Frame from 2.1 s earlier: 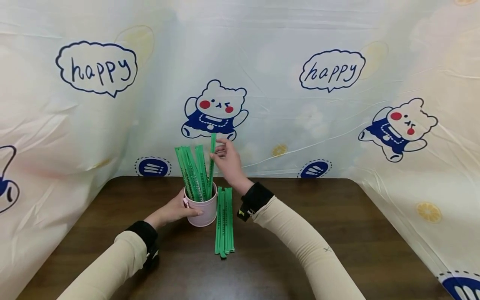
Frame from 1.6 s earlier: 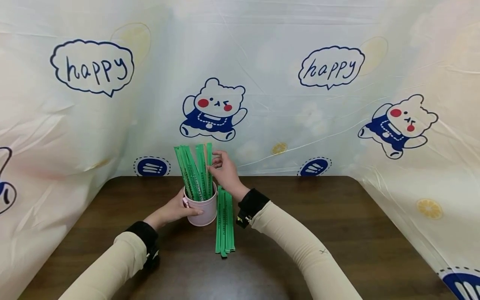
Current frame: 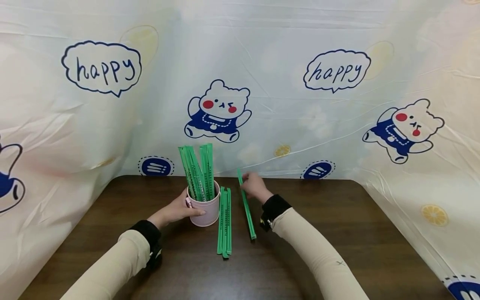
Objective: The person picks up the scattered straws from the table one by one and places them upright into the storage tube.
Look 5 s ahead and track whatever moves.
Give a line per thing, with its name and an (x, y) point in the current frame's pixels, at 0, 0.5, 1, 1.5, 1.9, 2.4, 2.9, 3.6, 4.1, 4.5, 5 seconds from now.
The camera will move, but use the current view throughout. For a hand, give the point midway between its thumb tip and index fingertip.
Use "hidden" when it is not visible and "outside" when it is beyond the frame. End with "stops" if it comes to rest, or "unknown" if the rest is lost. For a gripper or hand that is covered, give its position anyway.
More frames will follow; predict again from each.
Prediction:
green wrapped straw: (247, 204) (232, 143) (203, 169) (204, 173) hidden hidden hidden hidden hidden hidden hidden
green wrapped straw: (229, 221) (229, 221) (229, 221) (229, 221) (229, 221) (229, 221) (229, 221) (248, 202) (224, 137) (207, 165) (208, 173)
right hand: (235, 181) (231, 124) (195, 158) (199, 165) (218, 179) (224, 202) (223, 202) (232, 180) (217, 122) (199, 153) (200, 164)

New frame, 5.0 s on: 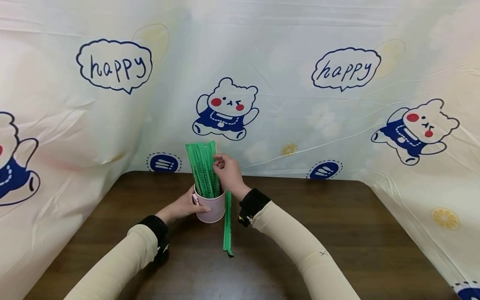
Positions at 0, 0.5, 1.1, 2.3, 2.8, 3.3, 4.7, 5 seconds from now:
green wrapped straw: (229, 222) (229, 222) (229, 220) (246, 205) (235, 138) (220, 166) stops
green wrapped straw: (226, 220) (226, 220) (226, 220) (226, 220) (226, 220) (226, 220) (231, 220) (238, 214)
right hand: (207, 161) (227, 171) (222, 200) (233, 184) (233, 121) (212, 154) (220, 206) (228, 204)

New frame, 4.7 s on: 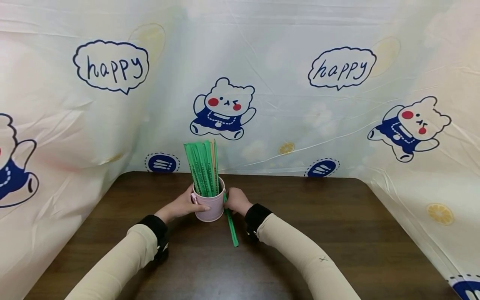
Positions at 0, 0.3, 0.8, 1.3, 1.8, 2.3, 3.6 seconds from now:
green wrapped straw: (230, 219) (237, 213) (238, 140) (214, 160) (214, 165) (212, 166) hidden
right hand: (219, 205) (227, 203) (231, 133) (208, 158) (209, 167) (209, 175) (254, 204)

